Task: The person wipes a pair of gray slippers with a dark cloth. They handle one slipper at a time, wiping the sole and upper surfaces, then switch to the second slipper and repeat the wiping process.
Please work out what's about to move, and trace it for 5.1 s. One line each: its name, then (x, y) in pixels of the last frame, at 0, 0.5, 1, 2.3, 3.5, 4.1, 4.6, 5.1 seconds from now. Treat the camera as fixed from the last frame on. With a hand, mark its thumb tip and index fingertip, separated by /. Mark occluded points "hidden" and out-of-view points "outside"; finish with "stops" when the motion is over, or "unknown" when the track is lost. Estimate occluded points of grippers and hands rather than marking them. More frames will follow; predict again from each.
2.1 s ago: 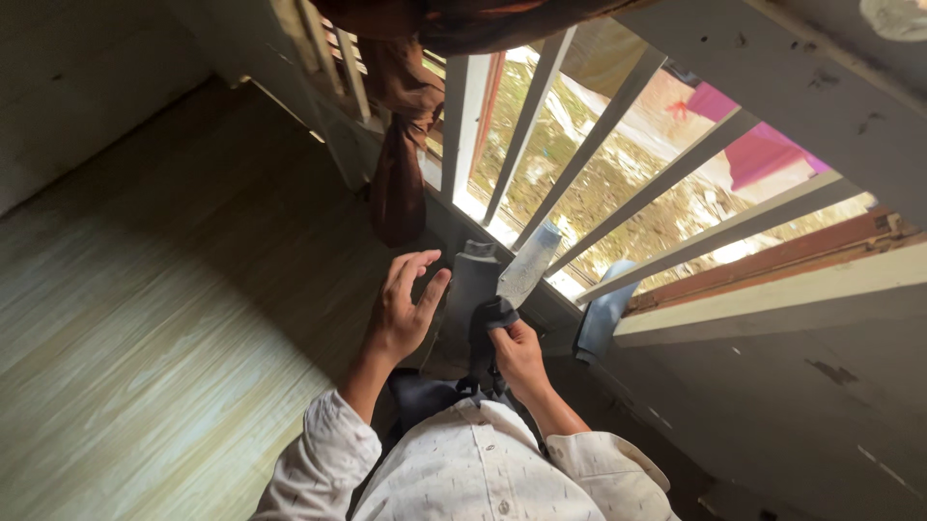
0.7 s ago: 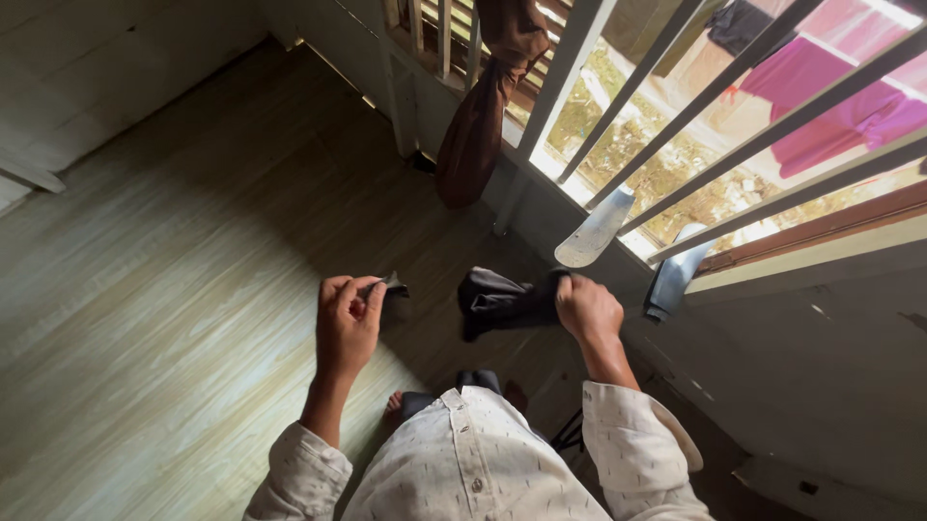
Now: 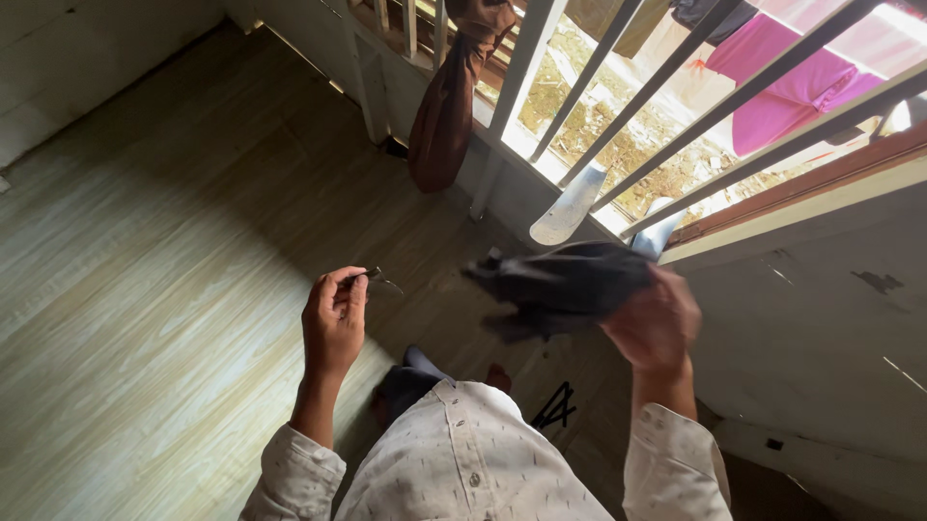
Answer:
curved gray plastic blade (slipper-like): (381, 285) (399, 262) (458, 282) (430, 293) (392, 278) (430, 282) (430, 284) (392, 276)
dark cloth: (562, 287) (513, 315) (450, 284) (484, 267) (498, 277) (404, 279) (453, 276) (480, 273)
left hand: (364, 280)/(363, 273) (378, 294)/(367, 279) (412, 308)/(416, 305) (390, 308)/(408, 305) (351, 295)/(355, 287) (388, 306)/(388, 298) (361, 301)/(366, 283) (315, 293)/(317, 277)
right hand: (658, 269)/(619, 255) (527, 275)/(516, 254) (450, 314)/(445, 298) (489, 271)/(493, 248) (518, 257)/(495, 261) (417, 300)/(407, 273) (467, 291)/(455, 266) (492, 276)/(490, 254)

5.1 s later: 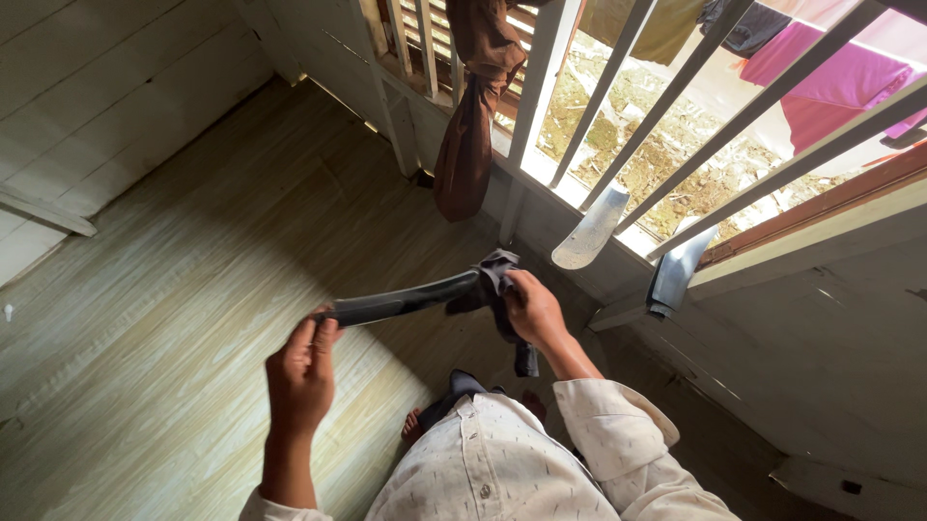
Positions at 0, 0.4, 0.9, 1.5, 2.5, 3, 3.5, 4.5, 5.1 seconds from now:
curved gray plastic blade (slipper-like): (404, 301) (378, 301) (383, 301) (388, 302) (389, 296) (411, 281) (442, 289) (395, 293) (437, 333)
dark cloth: (497, 292) (516, 265) (518, 302) (517, 288) (538, 292) (480, 331) (478, 338) (512, 314) (499, 304)
left hand: (330, 320)/(333, 305) (309, 321)/(313, 307) (312, 322)/(319, 310) (319, 322)/(328, 312) (324, 323)/(328, 311) (361, 322)/(359, 327) (383, 329)/(380, 329) (327, 334)/(319, 335) (378, 349)/(373, 343)
right hand: (509, 295)/(506, 273) (540, 270)/(532, 254) (547, 264)/(524, 272) (561, 256)/(527, 263) (567, 253)/(526, 256) (461, 313)/(442, 311) (453, 322)/(448, 314) (500, 289)/(490, 290) (499, 295)/(494, 297)

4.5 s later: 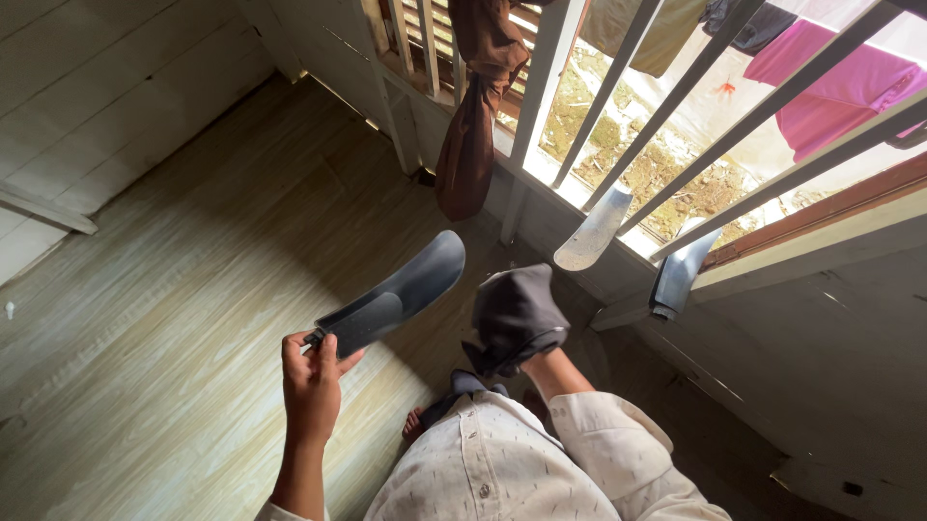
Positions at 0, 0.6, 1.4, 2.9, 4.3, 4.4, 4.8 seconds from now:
curved gray plastic blade (slipper-like): (397, 295) (439, 336) (435, 324) (424, 313) (393, 316) stops
dark cloth: (514, 316) (501, 306) (501, 306) (451, 308) (501, 303) (492, 309) (510, 286)
left hand: (329, 336)/(321, 337) (380, 352)/(375, 346) (350, 340)/(359, 344) (409, 345)/(405, 316) (354, 362)/(353, 328) stops
right hand: (502, 290)/(493, 292) (502, 297)/(496, 298) (527, 287)/(512, 287) (427, 366)/(421, 363) (527, 289)/(515, 289) (526, 283)/(523, 290) (535, 279)/(532, 285)

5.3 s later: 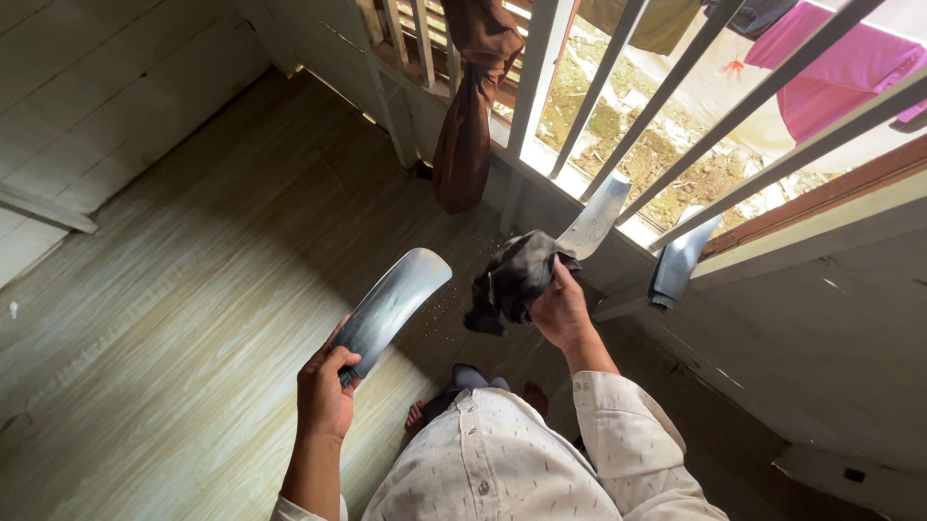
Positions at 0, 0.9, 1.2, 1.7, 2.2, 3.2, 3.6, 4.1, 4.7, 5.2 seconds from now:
curved gray plastic blade (slipper-like): (388, 310) (428, 318) (429, 330) (410, 329) (365, 292) (391, 289) (437, 306) (423, 314) (413, 325) (358, 307)
dark cloth: (517, 278) (467, 299) (458, 311) (483, 298) (499, 298) (481, 309) (478, 323) (509, 312) (504, 296) (487, 317)
left hand: (352, 356)/(350, 322) (394, 349)/(399, 322) (400, 347)/(404, 335) (356, 349)/(368, 343) (308, 330)/(314, 320) (337, 332)/(338, 322) (383, 342)/(389, 338) (368, 347)/(374, 348) (361, 349)/(366, 349) (307, 341)/(311, 337)
right hand: (551, 261)/(527, 258) (449, 329)/(442, 322) (447, 342)/(432, 332) (483, 305)/(475, 295) (511, 280)/(498, 273) (483, 299)/(471, 297) (472, 299)/(465, 294) (499, 286)/(491, 285) (475, 304)/(474, 298) (499, 293)/(486, 300)

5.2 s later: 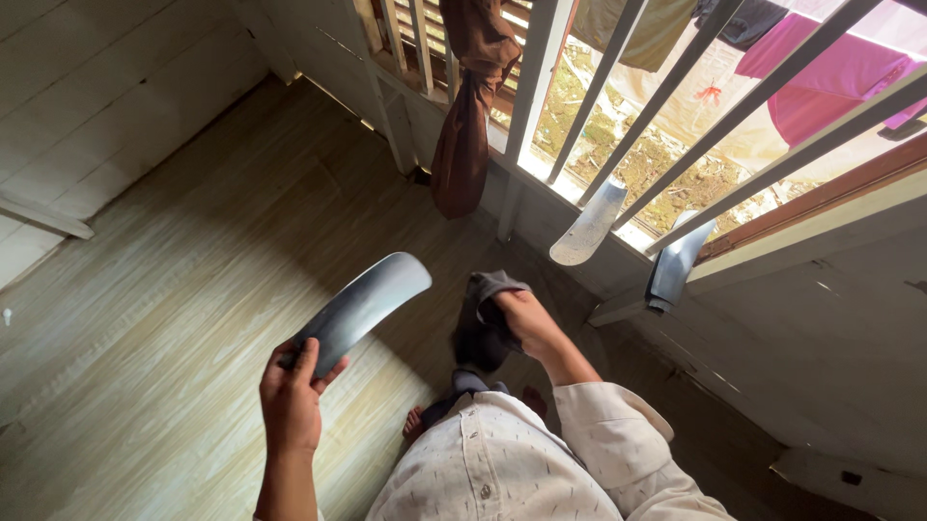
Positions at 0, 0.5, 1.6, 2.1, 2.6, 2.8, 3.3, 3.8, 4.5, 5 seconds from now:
curved gray plastic blade (slipper-like): (359, 307) (357, 307) (397, 306) (427, 287) (444, 296) (434, 313) (407, 315) (401, 300) (429, 307) (430, 302)
dark cloth: (487, 318) (506, 285) (481, 316) (443, 338) (451, 342) (468, 332) (507, 303) (497, 322) stops
left hand: (308, 341)/(312, 337) (301, 347)/(305, 343) (363, 338)/(363, 329) (383, 328)/(386, 322) (402, 339)/(402, 324) (402, 338)/(404, 327) (335, 336)/(344, 322) (319, 329)/(329, 316) (411, 368)/(363, 322) (407, 365)/(386, 331)
right hand: (499, 294)/(485, 302) (491, 277)/(483, 258) (446, 323)/(440, 316) (423, 360)/(415, 350) (428, 351)/(424, 332) (442, 334)/(440, 311) (476, 305)/(485, 297) (466, 310)/(474, 290) (459, 346)/(464, 335) (453, 351)/(448, 325)

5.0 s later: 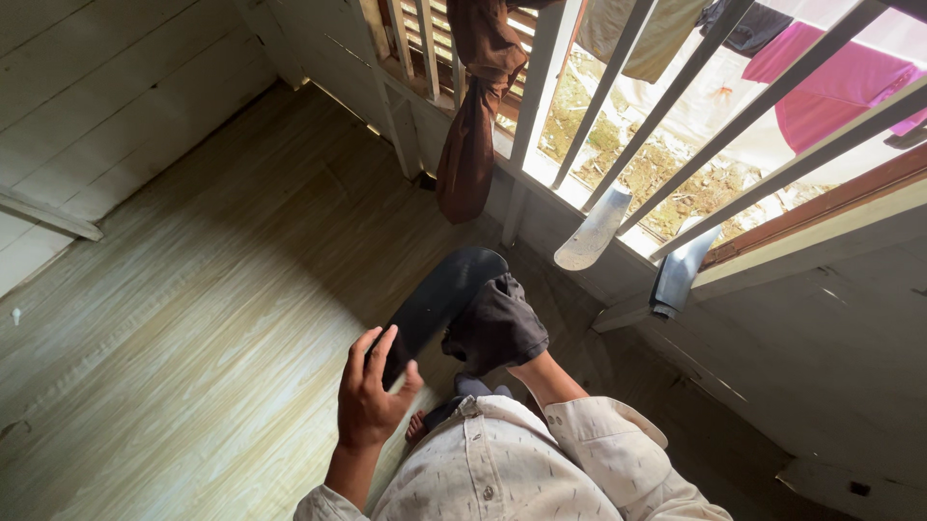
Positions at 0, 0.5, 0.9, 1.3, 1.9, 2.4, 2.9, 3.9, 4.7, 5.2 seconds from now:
curved gray plastic blade (slipper-like): (435, 302) (412, 296) (438, 312) (448, 322) (440, 284) (455, 325) (455, 346) (463, 333) (396, 313) (414, 326)
dark cloth: (495, 326) (464, 340) (471, 321) (500, 293) (457, 323) (498, 293) (521, 313) (525, 312) (533, 293) (518, 313)
left hand: (410, 364)/(390, 330) (373, 332)/(418, 348) (401, 334)/(431, 374) (405, 341)/(451, 376) (403, 319)/(443, 331) (423, 337)/(453, 376) (407, 349)/(442, 383) (418, 401)/(413, 343) (389, 375)/(356, 340) (399, 362)/(405, 355)
right hand: (457, 351)/(452, 325) (433, 358)/(426, 348) (449, 345)/(446, 326) (474, 309)/(469, 301) (441, 352)/(432, 337) (474, 305)/(469, 283) (485, 295)/(479, 292) (515, 283)/(511, 266) (533, 276)/(521, 264) (498, 317)/(500, 303)

